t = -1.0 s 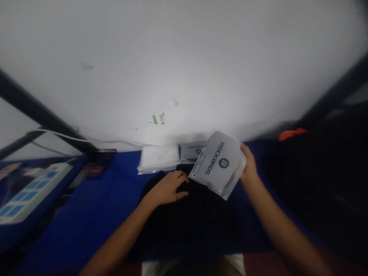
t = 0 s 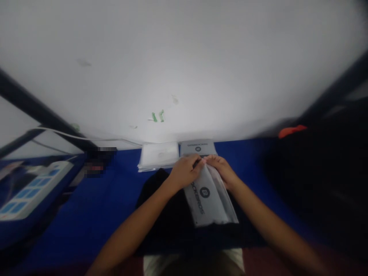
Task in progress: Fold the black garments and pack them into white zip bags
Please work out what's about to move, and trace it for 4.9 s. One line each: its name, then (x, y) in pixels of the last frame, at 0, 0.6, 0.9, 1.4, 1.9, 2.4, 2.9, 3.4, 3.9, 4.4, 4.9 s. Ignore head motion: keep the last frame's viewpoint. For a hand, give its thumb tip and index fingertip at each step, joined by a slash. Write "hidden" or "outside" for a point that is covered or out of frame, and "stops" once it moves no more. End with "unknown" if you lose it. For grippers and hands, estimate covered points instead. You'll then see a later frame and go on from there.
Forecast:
frosted white ROCKBROS zip bag: (209, 195) (199, 189) (178, 176) (184, 181) (194, 186) (200, 158) (186, 156) (162, 147) (159, 154) stops
black garment: hidden hidden hidden hidden hidden (215, 160) (199, 169) (193, 182) (191, 181) (198, 185) (202, 189)
left hand: (204, 161)/(202, 165) (189, 152)/(188, 158) (164, 142)/(163, 150) (170, 148)/(168, 156) (187, 153)/(185, 158) (185, 173)/(183, 177) (172, 166)/(171, 171) (146, 154)/(146, 158) (152, 158)/(147, 155) (191, 181)/(191, 179) (222, 199)/(215, 192)
right hand: (206, 159)/(207, 162) (205, 167)/(208, 170) (205, 180)/(210, 181) (204, 176)/(201, 173) (197, 191)/(192, 182) (206, 164)/(205, 158) (204, 162)/(202, 154) (201, 186)/(197, 179) (202, 193)/(196, 185) (208, 179)/(204, 175) (207, 177)/(204, 174)

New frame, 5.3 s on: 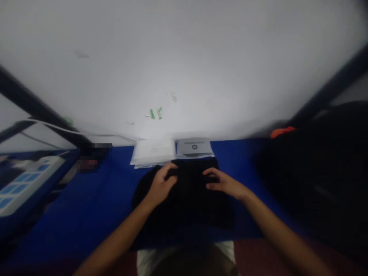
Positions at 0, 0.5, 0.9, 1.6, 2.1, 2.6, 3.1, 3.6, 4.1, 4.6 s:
frosted white ROCKBROS zip bag: (194, 148) (194, 148) (194, 148) (194, 148) (194, 148) (194, 148) (194, 148) (194, 148) (197, 145) (212, 139)
black garment: (190, 186) (178, 190) (190, 189) (192, 186) (197, 196) (194, 181) (193, 179) (194, 181) stops
left hand: (176, 176)/(177, 172) (137, 193)/(138, 186) (173, 182)/(176, 177) (175, 186)/(173, 181) (171, 209)/(170, 205) (174, 172)/(173, 168) (173, 163)/(172, 160) (175, 165)/(173, 161) (176, 170)/(174, 166) (175, 164)/(174, 159)
right hand: (208, 184)/(205, 175) (217, 184)/(213, 176) (217, 193)/(210, 180) (212, 180)/(214, 178) (228, 201)/(226, 197) (213, 171)/(212, 168) (214, 162)/(215, 161) (213, 150)/(214, 153) (213, 143)/(214, 144) (235, 132)/(235, 134)

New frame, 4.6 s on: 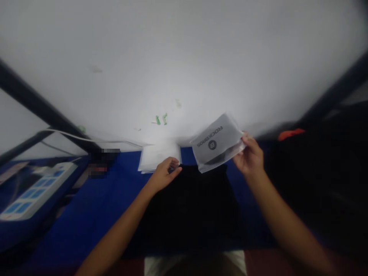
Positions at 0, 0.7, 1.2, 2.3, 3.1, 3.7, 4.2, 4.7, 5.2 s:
frosted white ROCKBROS zip bag: (217, 143) (213, 214) (207, 204) (182, 199) (188, 185) (181, 161) (176, 152) (162, 155) (161, 156)
black garment: hidden hidden hidden hidden (204, 179) (200, 175) (197, 181) (201, 195) (207, 194)
left hand: (181, 169)/(179, 164) (187, 165)/(191, 163) (194, 168)/(190, 176) (171, 161)/(168, 170) (165, 160)/(161, 155) (164, 168)/(160, 172) (164, 165)/(161, 169) (166, 165)/(162, 157) (194, 182)/(192, 177)
right hand: (241, 137)/(241, 138) (209, 169)/(207, 163) (200, 164)/(203, 170) (200, 188)/(194, 184) (192, 186)/(187, 176) (206, 165)/(205, 161) (207, 172)/(204, 164) (213, 189)/(203, 180) (221, 181)/(215, 177)

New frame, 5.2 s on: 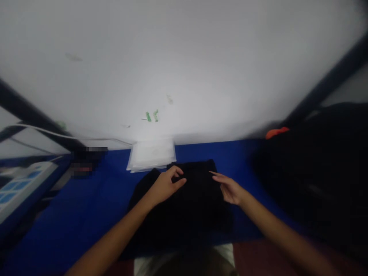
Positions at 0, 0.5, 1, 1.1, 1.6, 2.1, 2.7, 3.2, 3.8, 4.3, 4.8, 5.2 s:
black garment: (198, 191) (204, 194) (178, 194) (178, 195) (190, 197) (192, 186) (192, 187) (193, 206) (186, 199) (188, 196) stops
left hand: (186, 180)/(184, 174) (207, 188)/(207, 186) (135, 200)/(137, 183) (133, 203)/(136, 190) (171, 198)/(179, 191) (172, 172)/(168, 176) (169, 191)/(166, 186) (161, 231)/(161, 222) (160, 187)/(156, 184) (184, 184)/(185, 173) (183, 186)/(185, 174) unknown
right hand: (213, 178)/(207, 174) (209, 181)/(203, 175) (219, 193)/(211, 176) (220, 193)/(212, 177) (219, 203)/(208, 183) (213, 166)/(210, 166) (213, 178)/(213, 174) (222, 217)/(222, 216) (208, 194)/(212, 194) (195, 180)/(201, 183) (191, 176)/(197, 180) (192, 176)/(196, 180)

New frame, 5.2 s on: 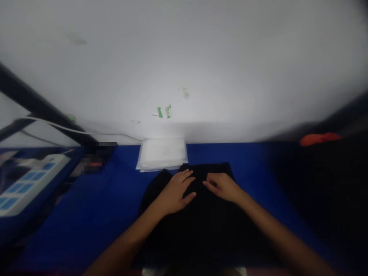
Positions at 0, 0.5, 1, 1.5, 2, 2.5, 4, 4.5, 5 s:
right hand: (205, 183)/(209, 187) (205, 183)/(209, 187) (205, 183)/(209, 187) (205, 183)/(209, 186) (205, 183)/(210, 187) (205, 183)/(209, 186) (205, 183)/(209, 186) (213, 193)/(215, 192) (261, 267)/(248, 240)

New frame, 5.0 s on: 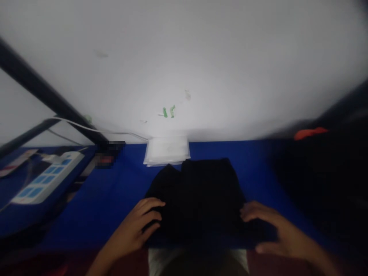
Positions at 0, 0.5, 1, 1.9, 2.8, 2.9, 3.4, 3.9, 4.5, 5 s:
black garment: (201, 202) (198, 201) (203, 185) (209, 201) (213, 197) (214, 198) (223, 191) (216, 181) (217, 168) (219, 183)
left hand: (157, 225)/(161, 222) (160, 188)/(159, 190) (183, 170)/(184, 163) (182, 203)/(186, 201) (217, 198)/(221, 197) (230, 209)/(234, 206) (213, 195)/(201, 195) (211, 181)/(209, 175) (164, 158)/(166, 158) (169, 160)/(174, 157)
right hand: (257, 246)/(245, 223) (241, 187)/(240, 190) (228, 170)/(227, 160) (242, 206)/(239, 206) (210, 177)/(208, 186) (211, 178)/(210, 179) (240, 189)/(237, 175) (223, 194)/(210, 179) (219, 162)/(216, 160) (231, 179)/(223, 175)

